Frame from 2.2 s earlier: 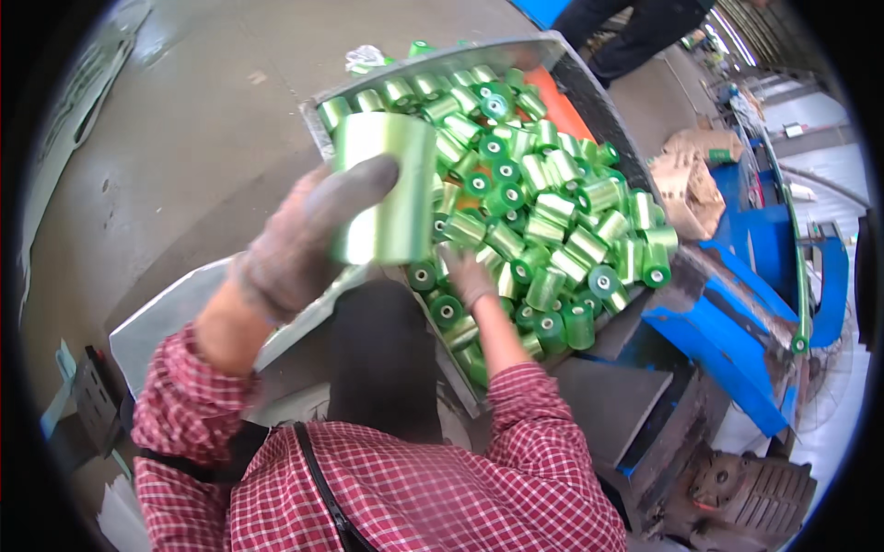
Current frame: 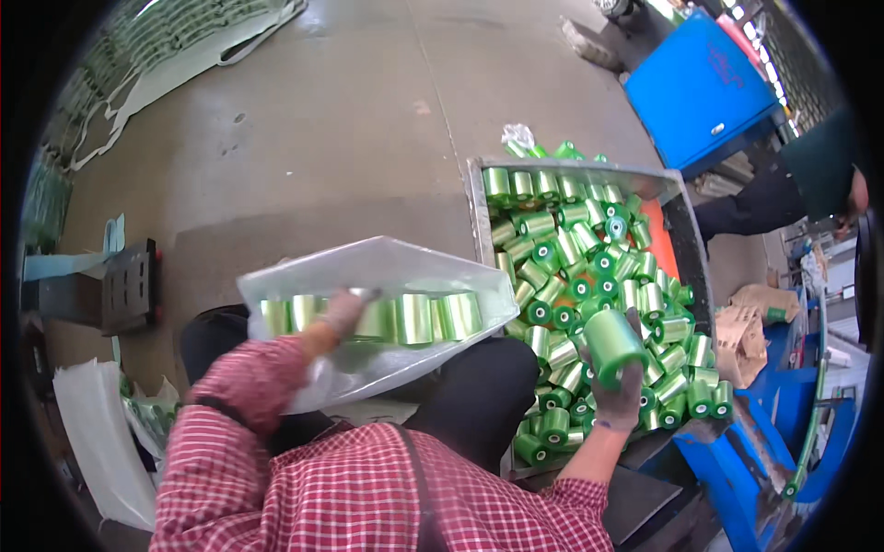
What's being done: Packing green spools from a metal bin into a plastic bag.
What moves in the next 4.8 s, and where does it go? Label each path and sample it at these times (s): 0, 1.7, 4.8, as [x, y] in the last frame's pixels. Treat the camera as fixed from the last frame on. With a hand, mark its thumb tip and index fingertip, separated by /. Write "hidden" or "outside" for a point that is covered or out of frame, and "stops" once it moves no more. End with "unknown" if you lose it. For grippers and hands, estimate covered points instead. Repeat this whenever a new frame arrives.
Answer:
left hand: [378, 294]/[360, 292] [408, 336]/[412, 285] unknown
right hand: [637, 361]/[632, 314] [431, 298]/[478, 251] [519, 272]/[501, 289]

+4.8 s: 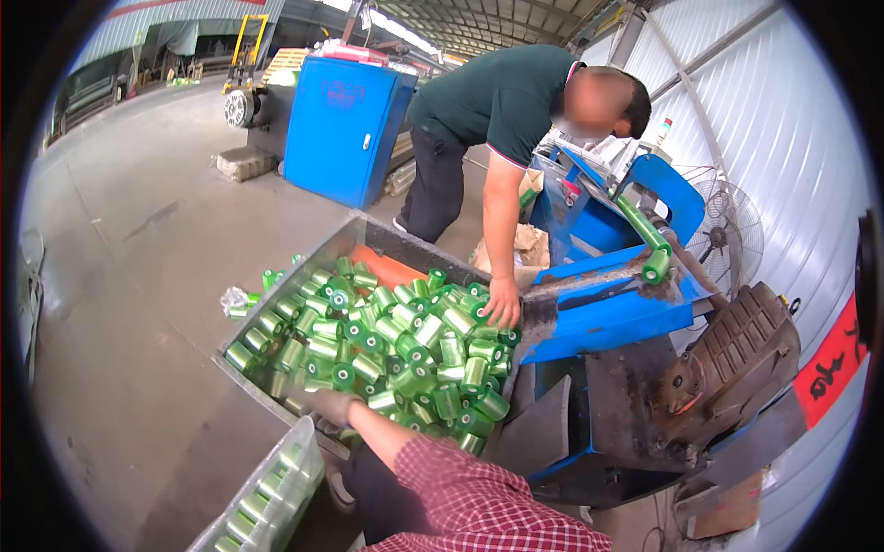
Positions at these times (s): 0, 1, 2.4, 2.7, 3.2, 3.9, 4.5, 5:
clear plastic bag: [262, 497] [230, 520] [254, 517] [254, 517] [254, 517] [254, 517] [232, 512] [265, 521]
green spool: hidden hidden hidden hidden [405, 342] [333, 405] hidden hidden
right hand: [295, 402]/[301, 422] [246, 495]/[233, 475] [425, 299]/[442, 299] [387, 353]/[403, 336] [383, 340]/[408, 338] [337, 382]/[291, 373] [262, 439]/[261, 431] [325, 402]/[343, 380]

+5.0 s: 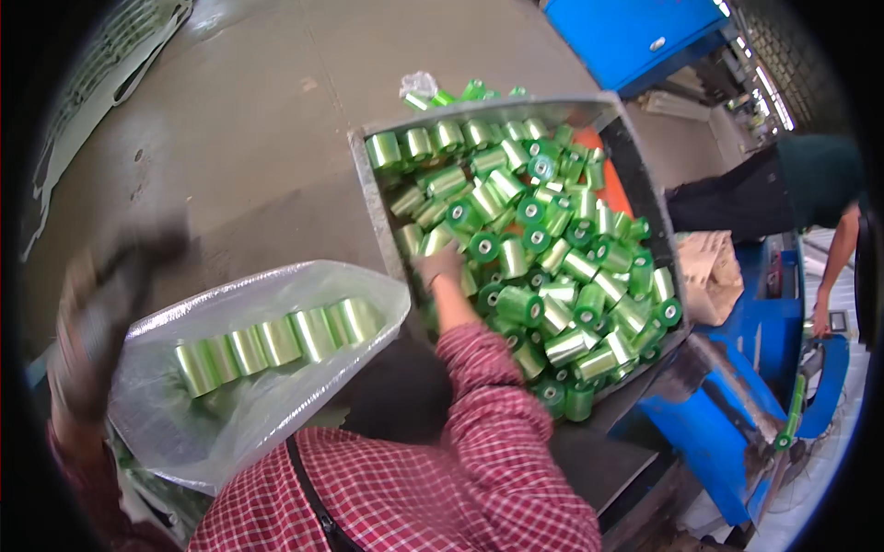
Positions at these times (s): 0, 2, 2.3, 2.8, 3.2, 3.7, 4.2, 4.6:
green spool: hidden [458, 230] [177, 283] [262, 329] hidden hidden hidden hidden
green spool: hidden hidden [477, 279] [288, 410] [255, 338] hidden hidden hidden
green spool: hidden hidden hidden hidden hidden [538, 288] [200, 413] [243, 318]
left hand: [143, 310]/[172, 260] [422, 260]/[471, 167] [223, 376]/[191, 242] [293, 349]/[275, 327] [272, 384]/[267, 354] [251, 358]/[232, 307] [280, 371]/[273, 327] [113, 419]/[91, 385]
right hand: [412, 252]/[448, 239] [465, 244]/[455, 197] [460, 294]/[478, 268] [271, 394]/[268, 327] [223, 367]/[229, 346] [519, 307]/[544, 278] [215, 436]/[207, 328] [209, 363]/[246, 285]

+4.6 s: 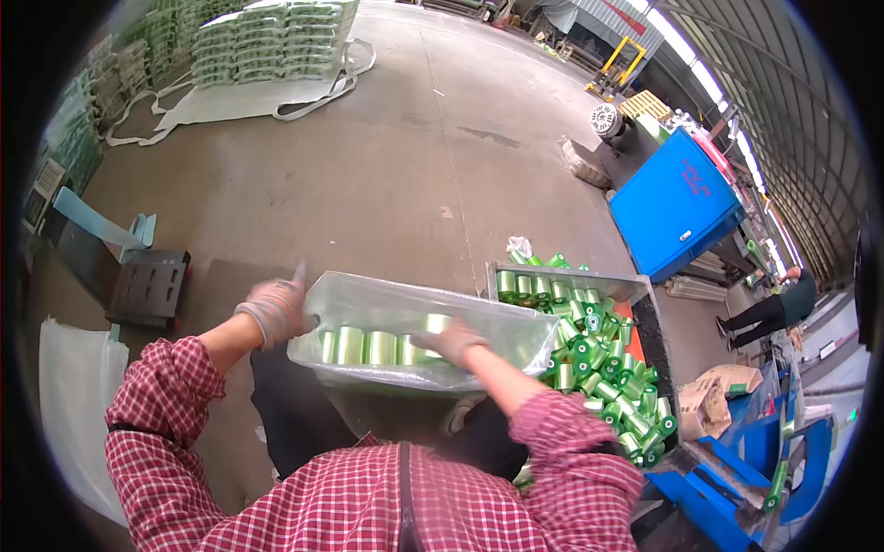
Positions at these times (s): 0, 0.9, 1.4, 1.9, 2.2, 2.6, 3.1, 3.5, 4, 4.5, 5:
green spool: hidden [527, 380] [429, 346] hidden hidden hidden hidden hidden hidden hidden hidden
green spool: hidden hidden hidden hidden [571, 371] [574, 359] [414, 339] [428, 352] hidden hidden hidden
green spool: hidden hidden hidden hidden hidden hidden [532, 394] [511, 361] hidden hidden hidden
green spool: hidden hidden hidden hidden hidden hidden hidden hidden hidden [516, 350] [424, 343]
left hand: [304, 314]/[311, 279] [389, 309]/[387, 302] [462, 433]/[478, 430] [303, 361]/[315, 309] [343, 333]/[375, 285] [568, 360]/[600, 336] [428, 358]/[402, 322] [460, 375]/[439, 357] [391, 347]/[405, 337] [526, 332]/[562, 319] [418, 363]/[417, 304]
right hand: [405, 343]/[445, 319] [519, 384]/[518, 390] [431, 342]/[461, 332] [496, 332]/[509, 325] [559, 380]/[575, 373] [566, 373]/[568, 355] [540, 402]/[537, 404] [519, 348]/[509, 327] [484, 309]/[487, 311] [507, 366]/[508, 349] [544, 362]/[559, 351]

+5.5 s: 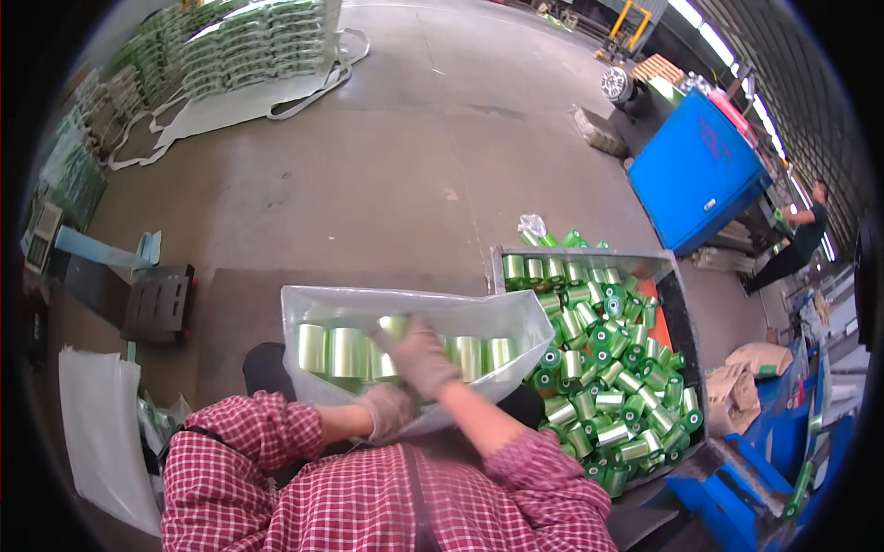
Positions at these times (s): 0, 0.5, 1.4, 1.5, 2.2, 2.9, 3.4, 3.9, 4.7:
clear plastic bag: [407, 356] [407, 356] [401, 340] [405, 336] [377, 347] stops
green spool: hidden hidden hidden hidden hidden [483, 279] [438, 341] hidden hidden
green spool: hidden hidden hidden hidden hidden [642, 450] [602, 373] hidden hidden
left hand: [418, 415]/[415, 397] [378, 384]/[380, 323] [308, 340]/[332, 328] [275, 308]/[301, 294] [270, 252]/[267, 200] [488, 318]/[479, 229] [489, 340]/[442, 319] [411, 364]/[416, 338] [530, 335]/[520, 305]
right hand: [383, 334]/[411, 321] [532, 291]/[538, 293] [472, 345]/[492, 306] [491, 343]/[513, 306] [577, 380]/[605, 374] [634, 448]/[645, 462] [648, 368]/[599, 328] [469, 315]/[484, 315] [582, 428]/[597, 430]

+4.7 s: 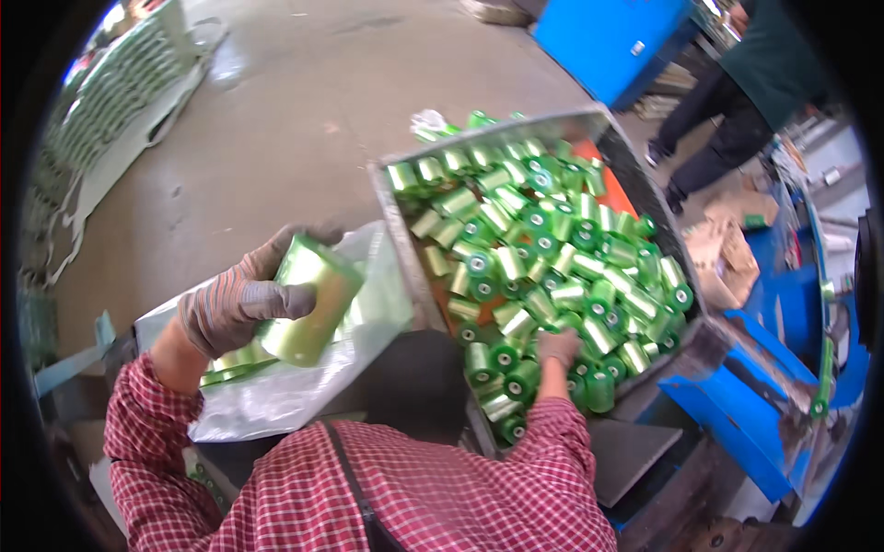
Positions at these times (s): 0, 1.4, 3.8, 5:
clear plastic bag: [304, 366] [295, 336] [216, 343] [237, 319]
left hand: [325, 300]/[345, 245] [204, 399]/[206, 382] [104, 335]/[104, 359] [145, 379]/[139, 347]
right hand: [548, 334]/[569, 332] [437, 280]/[427, 262] [461, 183]/[469, 193] [368, 269]/[392, 221]

